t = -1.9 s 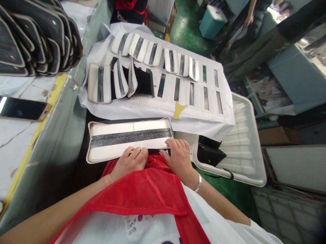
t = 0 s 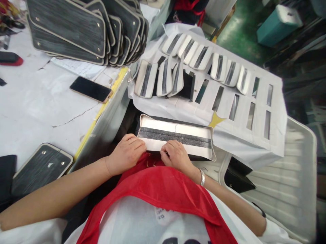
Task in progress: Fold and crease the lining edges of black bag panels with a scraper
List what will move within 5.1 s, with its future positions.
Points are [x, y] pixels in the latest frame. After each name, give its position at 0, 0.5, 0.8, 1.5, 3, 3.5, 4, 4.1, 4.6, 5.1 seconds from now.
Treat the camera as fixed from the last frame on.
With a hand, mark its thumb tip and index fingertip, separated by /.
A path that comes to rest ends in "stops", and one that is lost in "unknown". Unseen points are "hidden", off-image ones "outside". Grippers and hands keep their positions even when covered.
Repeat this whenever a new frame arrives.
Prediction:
yellow forked scraper: [216, 121] [216, 121] [216, 121] [216, 121] [216, 121] [219, 120] [224, 137] [214, 146] [212, 142] [214, 140]
left hand: [144, 150]/[143, 152] [147, 147]/[145, 148] [146, 148]/[145, 149] [139, 142]/[133, 145] unknown
right hand: [162, 150]/[163, 153] [163, 160]/[156, 153] [166, 162]/[159, 151] [160, 157]/[155, 149] [231, 132]/[224, 128] [215, 123]/[223, 123] [237, 137]/[229, 143] [232, 143]/[226, 150] [221, 125]/[214, 134] [217, 124]/[213, 131]

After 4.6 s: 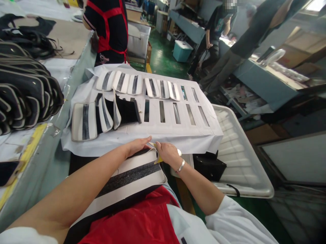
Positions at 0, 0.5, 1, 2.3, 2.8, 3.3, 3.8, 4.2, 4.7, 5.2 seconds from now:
yellow forked scraper: [165, 155] [165, 154] [165, 153] [167, 162] [165, 165] [165, 168] [182, 189] [179, 190] [178, 186] [176, 186]
left hand: [154, 137]/[155, 150] [154, 145]/[153, 151] [152, 151]/[148, 158] [153, 152]/[154, 153] [158, 153]/[156, 157] [158, 157]/[156, 155] [156, 167]/[154, 151] [160, 190]/[162, 164] [159, 188]/[165, 168] [157, 189]/[162, 168]
right hand: [157, 143]/[159, 150] [153, 143]/[158, 148] [151, 146]/[156, 149] [159, 151]/[162, 156] [161, 156]/[160, 154] [162, 160]/[161, 158] [177, 182]/[176, 185] [175, 189]/[170, 184] [174, 189]/[167, 183] [170, 189]/[166, 185]

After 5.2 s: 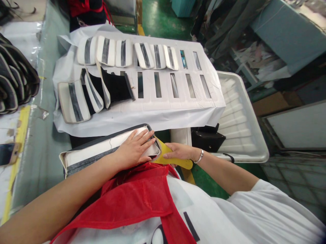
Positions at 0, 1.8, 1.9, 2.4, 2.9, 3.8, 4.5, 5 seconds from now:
yellow forked scraper: [170, 156] hidden [175, 146] [171, 156] [170, 154] hidden hidden [167, 151]
left hand: [151, 159]/[156, 140] [153, 154]/[158, 144] [152, 151]/[157, 144] [154, 149]/[157, 144] [153, 149]/[157, 143] [153, 149]/[158, 142] [156, 156]/[159, 142] [155, 155]/[158, 142]

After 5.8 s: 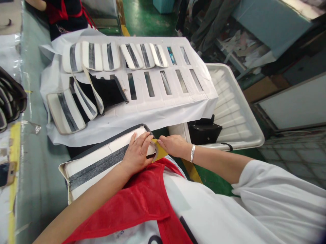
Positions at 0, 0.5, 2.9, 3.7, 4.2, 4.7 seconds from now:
black bag with long white, grey-striped base: [108, 163] [105, 164] [106, 163] [109, 165] [108, 164] [116, 158]
yellow forked scraper: [162, 150] [158, 151] [143, 136] [153, 116] [140, 106] [130, 111]
left hand: [153, 155]/[153, 136] [156, 163]/[154, 135] [148, 153]/[146, 134] [151, 152]/[143, 133] [150, 152]/[144, 132] [151, 153]/[145, 129]
right hand: [158, 142]/[162, 142] [156, 143]/[161, 143] [147, 131]/[142, 138] [155, 106]/[145, 115] [139, 94]/[133, 105] [126, 104]/[125, 115]

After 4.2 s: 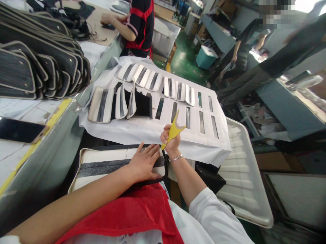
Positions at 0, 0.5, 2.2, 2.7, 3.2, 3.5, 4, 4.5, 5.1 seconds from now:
black bag with long white, grey-striped base: [119, 167] [128, 165] [127, 167] [125, 166] [123, 165] [122, 163] [121, 162] [118, 164] [111, 172]
yellow forked scraper: [173, 132] [163, 132] [92, 136] [93, 137] [95, 138] [98, 139] [106, 144] [113, 146] [108, 178]
left hand: [161, 176]/[162, 153] [162, 177]/[165, 152] [72, 154]/[89, 153] [75, 155]/[92, 154] unknown
right hand: [177, 124]/[167, 128] [165, 127]/[157, 133] [65, 150]/[84, 145] [68, 152]/[85, 147] [70, 151]/[87, 147] [72, 150]/[91, 147] [82, 145]/[99, 146] [93, 145]/[107, 145] [86, 180]/[102, 176]

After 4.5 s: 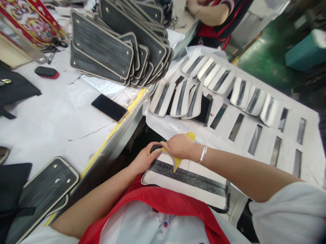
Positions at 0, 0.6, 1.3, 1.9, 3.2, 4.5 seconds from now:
black bag with long white, grey-striped base: [186, 179] [181, 186] [183, 185] [182, 185] [184, 191] [192, 179]
yellow forked scraper: [177, 152] [184, 196] [158, 172] [158, 172] [129, 217] hidden
left hand: [161, 148]/[162, 144] [138, 176]/[136, 180] [142, 175]/[137, 183] [142, 174]/[137, 171] [144, 175]/[139, 168] [147, 158]/[150, 156]
right hand: [161, 145]/[169, 147] [168, 190]/[171, 186] [149, 174]/[157, 166] [150, 175]/[157, 170] [136, 204]/[134, 210] unknown

